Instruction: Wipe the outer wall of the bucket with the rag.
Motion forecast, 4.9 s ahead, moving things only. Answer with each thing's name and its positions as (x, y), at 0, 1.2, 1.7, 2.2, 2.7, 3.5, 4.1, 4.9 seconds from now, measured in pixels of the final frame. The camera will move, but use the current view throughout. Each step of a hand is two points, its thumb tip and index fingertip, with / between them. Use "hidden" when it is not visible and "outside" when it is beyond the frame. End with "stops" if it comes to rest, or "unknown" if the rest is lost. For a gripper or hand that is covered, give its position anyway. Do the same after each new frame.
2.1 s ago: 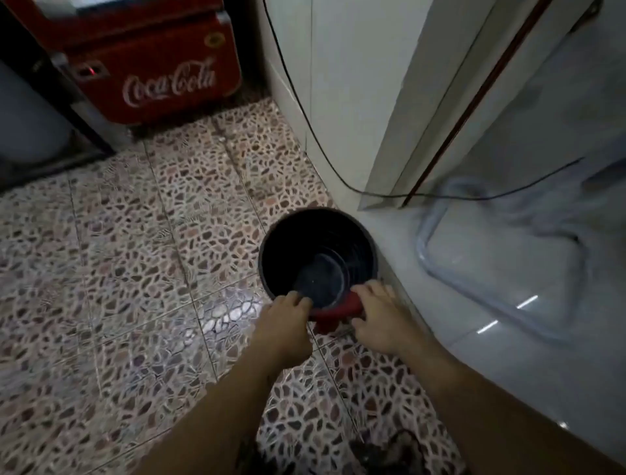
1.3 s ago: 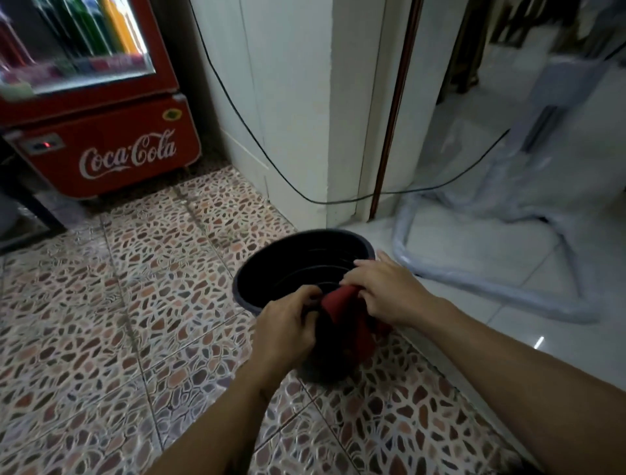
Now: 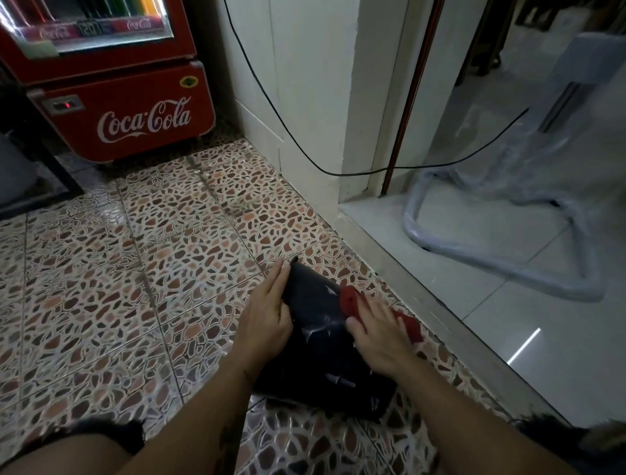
black plastic bucket: (323, 348) (335, 370) (338, 354) (336, 349) stops
red rag: (370, 311) (352, 314) (318, 324) (346, 306) (392, 312) (333, 334) (377, 310) (336, 319)
left hand: (280, 302)/(286, 263) (293, 309)/(293, 279) (284, 299)/(292, 279) (287, 281)/(294, 265) (286, 284)/(291, 266) (284, 278)/(287, 264) (289, 311)/(288, 281) (285, 302)/(285, 271)
right hand: (353, 314)/(356, 298) (358, 331)/(363, 303) (302, 365)/(301, 316) (318, 305)/(322, 282) (392, 306)/(396, 305) (313, 358)/(310, 311) (372, 318)/(378, 292) (319, 326)/(319, 292)

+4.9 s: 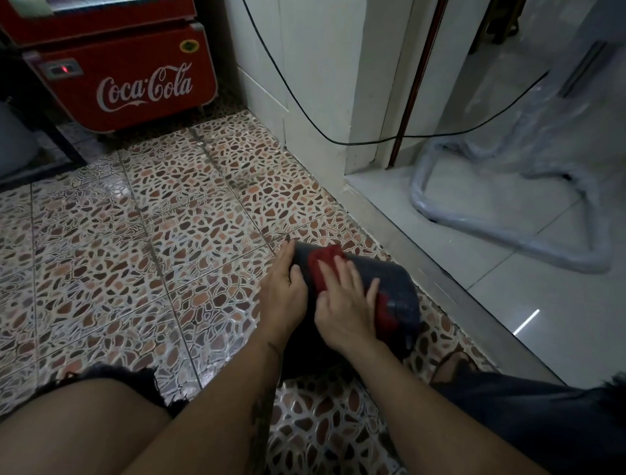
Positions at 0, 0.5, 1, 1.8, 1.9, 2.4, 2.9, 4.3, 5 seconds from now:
black plastic bucket: (344, 309) (343, 310) (342, 311) (345, 320) (345, 319) (350, 320) (354, 315) (337, 319) (336, 318)
red rag: (342, 284) (373, 283) (378, 296) (351, 290) (351, 293) (348, 281) (352, 299) (391, 296) (384, 290)
left hand: (293, 266)/(293, 236) (294, 268)/(294, 240) (300, 253)/(302, 232) (295, 257)/(301, 240) (295, 257)/(301, 241) (296, 257)/(299, 242) (294, 246)/(296, 237) (280, 259)/(274, 241) (276, 256)/(271, 237)
right hand: (326, 290)/(326, 258) (359, 298)/(351, 271) (382, 315)/(376, 296) (314, 282)/(316, 255) (312, 299)/(311, 266) (321, 275)/(321, 253) (330, 317)/(325, 275) (386, 282)/(396, 263) (379, 297)/(393, 270)

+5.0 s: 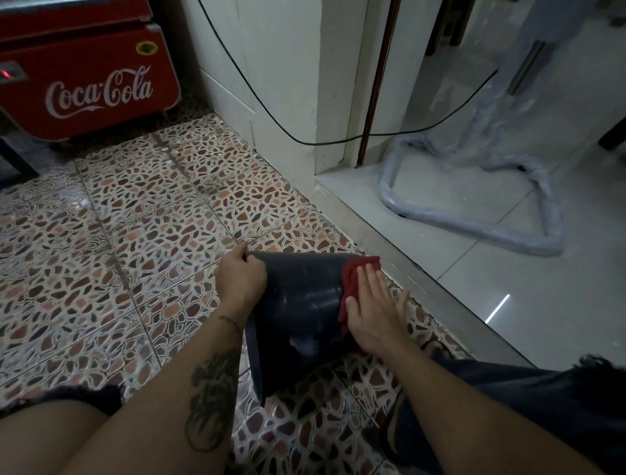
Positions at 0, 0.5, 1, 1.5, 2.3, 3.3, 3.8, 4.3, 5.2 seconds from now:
black plastic bucket: (311, 318) (310, 314) (312, 319) (312, 367) (311, 341) (314, 343) (317, 333) (313, 324) (306, 296)
red rag: (357, 286) (300, 286) (336, 279) (315, 306) (331, 299) (307, 280) (372, 303) (315, 293) (341, 290)
left hand: (246, 260)/(240, 241) (248, 255)/(240, 240) (254, 280)/(260, 255) (256, 287)/(264, 290) (250, 276)/(241, 263) (252, 289)/(248, 272) (252, 279)/(249, 262) (245, 263)/(244, 253) (255, 270)/(246, 243)
right hand: (352, 294)/(365, 266) (292, 301)/(297, 264) (322, 301)/(332, 262) (322, 298)/(319, 286) (331, 308)/(331, 276) (306, 296)/(292, 271) (372, 317)/(373, 283) (299, 321)/(298, 278) (337, 319)/(337, 280)

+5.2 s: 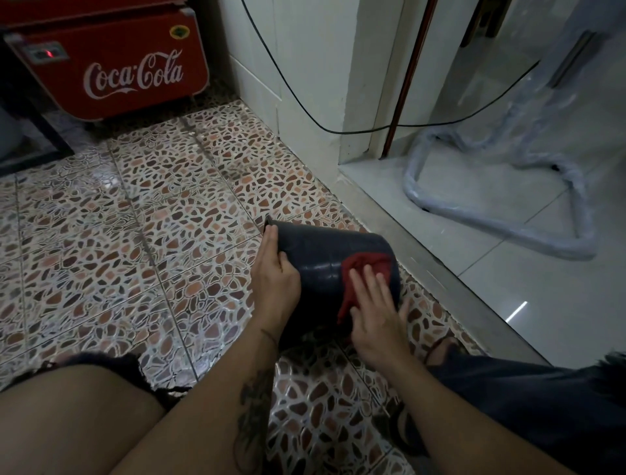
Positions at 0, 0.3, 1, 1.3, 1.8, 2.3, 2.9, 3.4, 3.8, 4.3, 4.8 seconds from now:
black plastic bucket: (328, 281) (327, 279) (331, 292) (328, 297) (332, 309) (328, 313) (330, 306) (333, 304) (330, 304) (338, 302) (336, 311)
red rag: (362, 278) (347, 256) (347, 266) (378, 275) (318, 269) (375, 274) (379, 274) (325, 289) (378, 284) (316, 289) (330, 267)
left hand: (279, 252)/(272, 225) (280, 253)/(272, 224) (281, 246)/(275, 218) (287, 245)/(275, 224) (271, 254)/(261, 237) (273, 258)/(263, 241) (275, 251)/(263, 234) (274, 248)/(266, 235) (280, 251)/(271, 232) (277, 249)/(280, 234) (285, 255)/(285, 238)
right hand: (356, 306)/(358, 268) (328, 277)/(332, 241) (340, 284)/(337, 251) (371, 274)/(373, 249) (306, 294)/(301, 255) (354, 278)/(360, 248) (361, 276)/(371, 249) (329, 341)/(312, 293) (371, 262)/(378, 246) (305, 337)/(298, 284) (314, 259)/(321, 235)

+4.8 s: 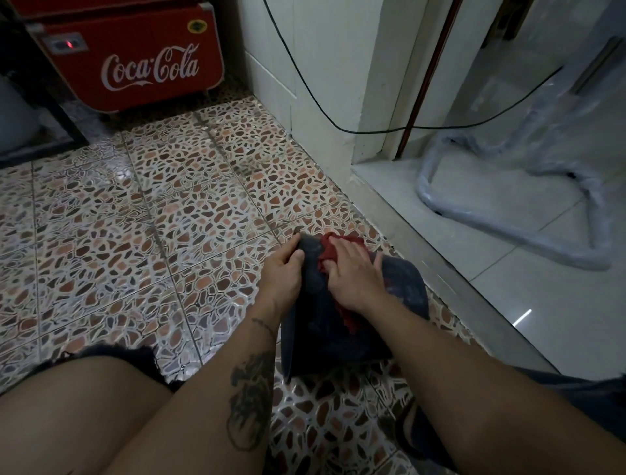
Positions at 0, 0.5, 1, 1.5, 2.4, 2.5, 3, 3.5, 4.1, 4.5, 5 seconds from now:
black plastic bucket: (347, 311) (349, 330) (352, 306) (346, 317) (343, 300) (344, 301) (341, 307) (338, 307) (343, 307) (335, 297) (308, 241)
red rag: (342, 266) (378, 303) (382, 289) (397, 296) (383, 278) (356, 262) (335, 257) (372, 278) (410, 313) (381, 293) (409, 273)
left hand: (299, 253)/(299, 236) (307, 256)/(316, 237) (313, 259)/(313, 234) (300, 249)/(294, 232) (298, 256)/(297, 253) (295, 258)/(296, 240) (287, 267)/(287, 242) (286, 264)/(288, 240) (296, 261)/(289, 234) (302, 238)/(305, 212) (335, 275)/(364, 251)
right hand: (327, 258)/(334, 234) (368, 270)/(364, 265) (379, 307)/(377, 268) (391, 311)/(394, 277) (369, 278)/(370, 250) (344, 274)/(337, 243) (321, 264)/(314, 235) (349, 270)/(346, 245) (403, 300)/(406, 267) (388, 283)/(380, 248) (433, 264)/(422, 240)

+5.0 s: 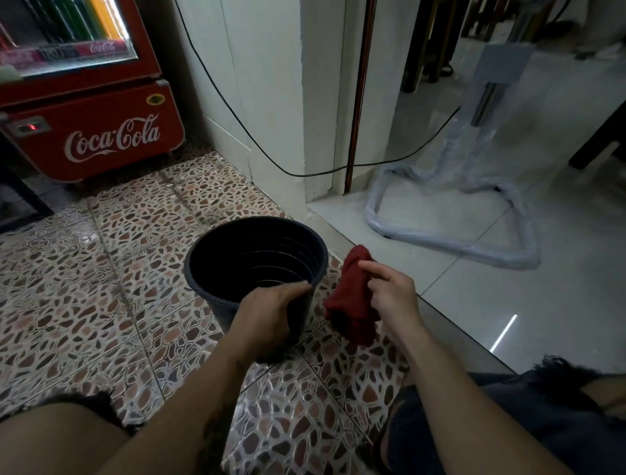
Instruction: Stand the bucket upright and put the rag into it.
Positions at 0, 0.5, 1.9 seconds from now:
red rag: (352, 296) (311, 314) (297, 318)
left hand: (285, 308)/(310, 281) (274, 304)/(281, 281) (273, 335)/(274, 326)
right hand: (372, 284)/(358, 265) (311, 299)/(297, 290) (303, 338)/(292, 312)

